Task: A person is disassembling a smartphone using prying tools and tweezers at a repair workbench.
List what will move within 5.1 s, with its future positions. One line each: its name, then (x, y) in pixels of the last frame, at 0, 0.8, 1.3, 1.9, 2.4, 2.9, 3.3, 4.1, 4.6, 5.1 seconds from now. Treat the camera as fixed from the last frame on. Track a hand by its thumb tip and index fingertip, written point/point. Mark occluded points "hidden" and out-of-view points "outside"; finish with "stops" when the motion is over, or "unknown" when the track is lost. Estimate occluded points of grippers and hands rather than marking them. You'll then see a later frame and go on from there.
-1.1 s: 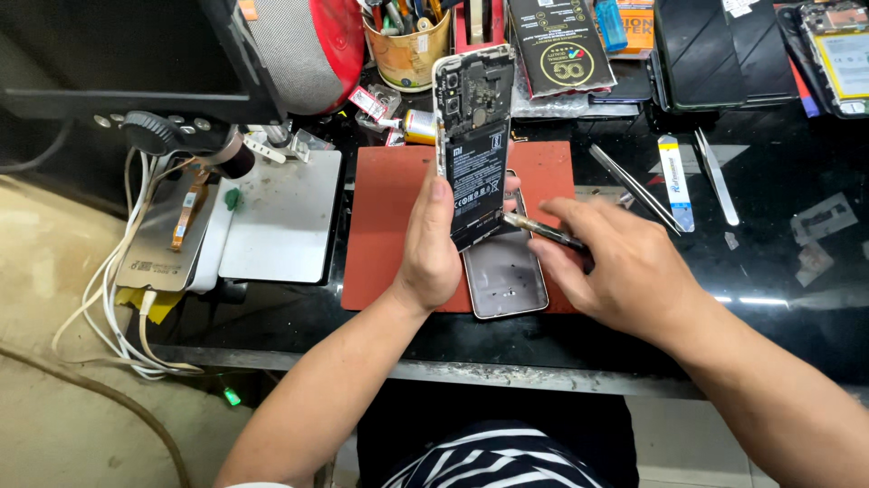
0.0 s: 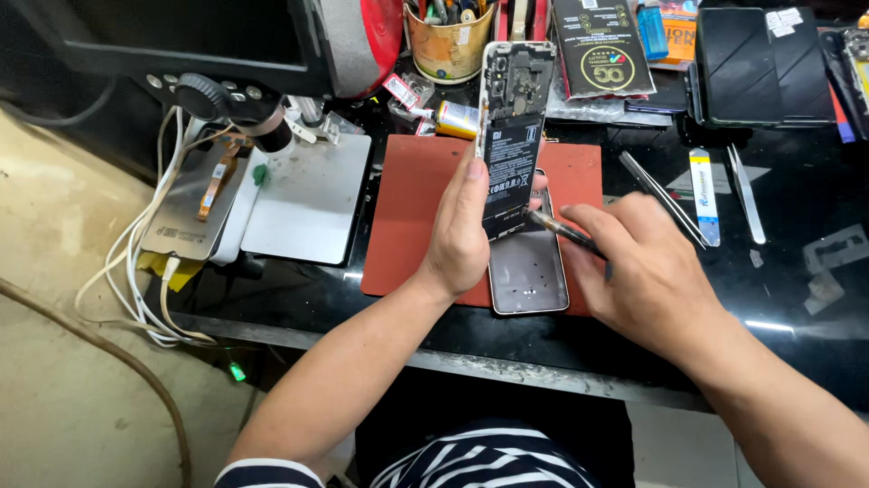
opened smartphone with exposed battery: (513, 140) (523, 144) (526, 144) (516, 140) (511, 140) (492, 138) (472, 126) (472, 131) (471, 127) (479, 136)
black-handled tool with metal tip: (568, 233) (575, 236) (566, 230) (573, 235) (566, 232) (564, 232) (595, 219) hidden hidden (676, 204)
flat pry tool with white, blue and yellow label: (705, 198) (705, 198) (705, 198) (705, 198) (705, 198) (705, 198) (705, 198) (705, 198) (705, 198) (705, 163)
left hand: (476, 160)/(527, 145) (486, 168)/(531, 157) (487, 168)/(529, 157) (479, 163)/(526, 150) (473, 159)/(523, 140) (454, 149)/(518, 130) (431, 133)/(507, 117) (427, 133)/(501, 113) (433, 132)/(507, 112) (427, 134)/(513, 119)
right hand: (566, 244)/(570, 210) (562, 244)/(572, 216) (581, 231)/(578, 215) (555, 251)/(577, 203) (571, 239)/(565, 215) (562, 251)/(555, 216) (594, 242)/(583, 212) (543, 276)/(553, 262) (618, 194)/(612, 172) (698, 169)/(715, 148)

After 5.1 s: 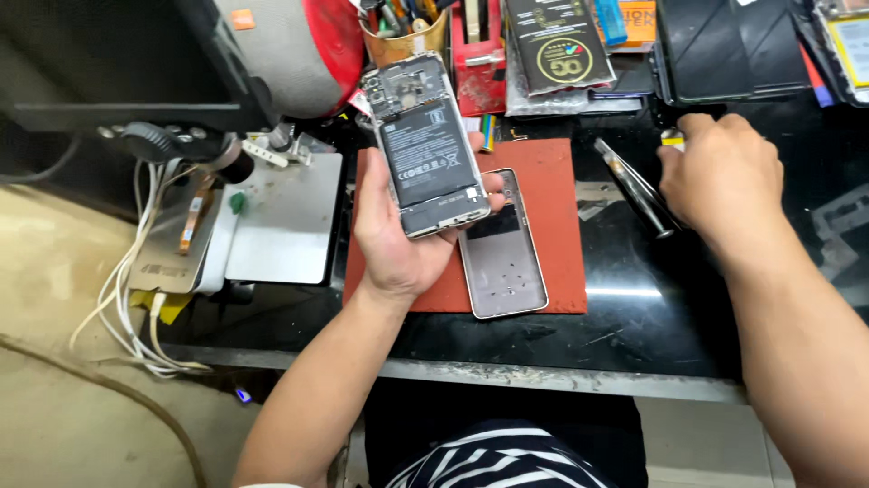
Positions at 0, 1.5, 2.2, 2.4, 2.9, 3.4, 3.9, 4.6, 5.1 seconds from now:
opened smartphone with exposed battery: (425, 146) (451, 148) (453, 148) (457, 150) (458, 149) (458, 147) (462, 150) (433, 147) (431, 139)
flat pry tool with white, blue and yellow label: (673, 144) (540, 279) (530, 275) (551, 289) (546, 286) (545, 287) (544, 294) (575, 239) (523, 215)
left hand: (372, 151)/(457, 126) (447, 164)/(456, 131) (454, 173)/(466, 147) (458, 173)/(473, 146) (461, 171)/(472, 145) (462, 172)/(471, 146) (469, 176)/(477, 152) (415, 162)/(446, 138) (389, 160)/(457, 129)
right hand: (667, 151)/(684, 127) (519, 235)/(507, 233) (520, 238)/(513, 239) (525, 239)/(518, 245) (524, 240)/(519, 243) (523, 239)/(523, 245) (528, 243)/(528, 249) (530, 233)/(534, 202) (493, 215)/(484, 193)

